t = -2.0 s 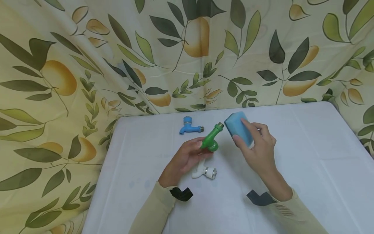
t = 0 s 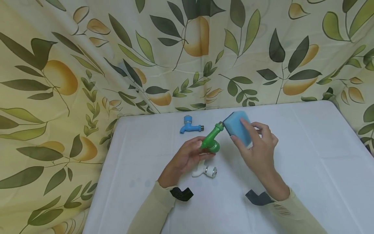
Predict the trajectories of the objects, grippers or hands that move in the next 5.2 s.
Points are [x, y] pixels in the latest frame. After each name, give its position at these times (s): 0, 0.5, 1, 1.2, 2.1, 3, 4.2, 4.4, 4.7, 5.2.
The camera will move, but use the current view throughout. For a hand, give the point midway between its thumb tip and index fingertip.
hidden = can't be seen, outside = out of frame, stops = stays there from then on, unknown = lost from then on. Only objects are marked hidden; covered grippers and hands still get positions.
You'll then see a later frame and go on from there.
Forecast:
blue sponge: [238, 128] [238, 131] [238, 131] [238, 131] [232, 135] [227, 138] [226, 138] [232, 132] stops
left hand: [214, 143] [212, 138] [211, 135] [215, 141] [211, 140] [211, 139] stops
right hand: [243, 130] [244, 132] [244, 133] [244, 133] [239, 136] [232, 141] [231, 138] [236, 134] [236, 134] [233, 136]

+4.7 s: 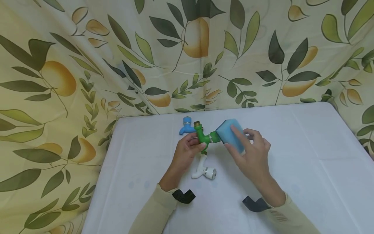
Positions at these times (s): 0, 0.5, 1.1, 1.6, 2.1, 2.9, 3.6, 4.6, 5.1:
green plastic faucet: [204, 138] [207, 139] [207, 140] [204, 138] [205, 140] [209, 146] [213, 151] stops
left hand: [211, 140] [213, 142] [213, 142] [211, 141] [213, 142] [211, 145] [214, 150] stops

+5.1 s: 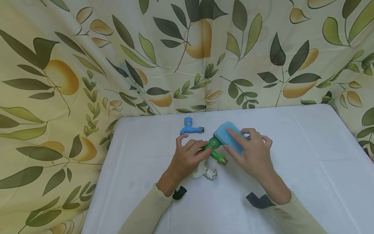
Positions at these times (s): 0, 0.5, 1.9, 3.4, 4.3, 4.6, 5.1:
blue sponge: [231, 138] [239, 136] [242, 139] stops
green plastic faucet: [213, 150] [198, 144] [187, 152] stops
left hand: [214, 149] [200, 145] [190, 152] [189, 135] [193, 125] [193, 126] [192, 128]
right hand: [233, 139] [242, 136] [245, 139] stops

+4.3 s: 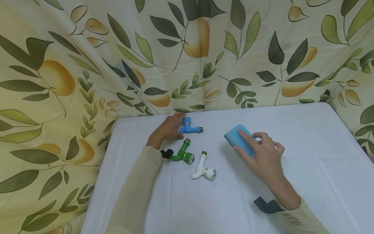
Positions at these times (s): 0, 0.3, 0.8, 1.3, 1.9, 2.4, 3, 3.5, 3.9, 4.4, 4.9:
blue sponge: [241, 140] [240, 140] [239, 142] [239, 141] [238, 140] [234, 138] [225, 139] [220, 138] [217, 141] [224, 135] [218, 141]
blue plastic faucet: [189, 128] [189, 128] [188, 129] [188, 129] [190, 132] [199, 141] [205, 144] [206, 145] [206, 144] [208, 144] [205, 143]
left hand: [192, 125] [191, 126] [191, 128] [191, 128] [193, 131] [201, 140] [210, 143] stops
right hand: [244, 140] [244, 140] [243, 140] [243, 141] [242, 139] [238, 138] [228, 140] [224, 140] [220, 143] [226, 137] [221, 142]

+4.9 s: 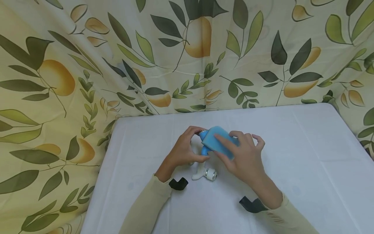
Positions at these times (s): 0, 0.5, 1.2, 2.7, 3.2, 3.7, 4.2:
blue sponge: [220, 142] [219, 143] [226, 140] [235, 133] [233, 136] stops
right hand: [222, 143] [222, 146] [228, 143] [237, 134] [235, 137] stops

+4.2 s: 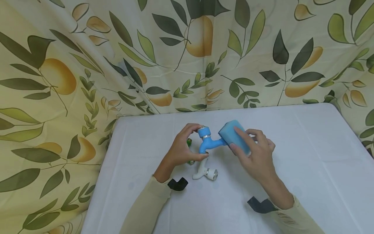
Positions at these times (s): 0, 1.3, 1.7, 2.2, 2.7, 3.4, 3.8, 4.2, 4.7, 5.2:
blue sponge: [235, 136] [231, 137] [224, 142] [228, 139] [232, 137] [232, 137] [242, 132] [240, 133] [239, 134] [237, 135]
right hand: [239, 137] [232, 138] [226, 142] [230, 139] [234, 137] [236, 136] [245, 132] [244, 132] [244, 134] [242, 135]

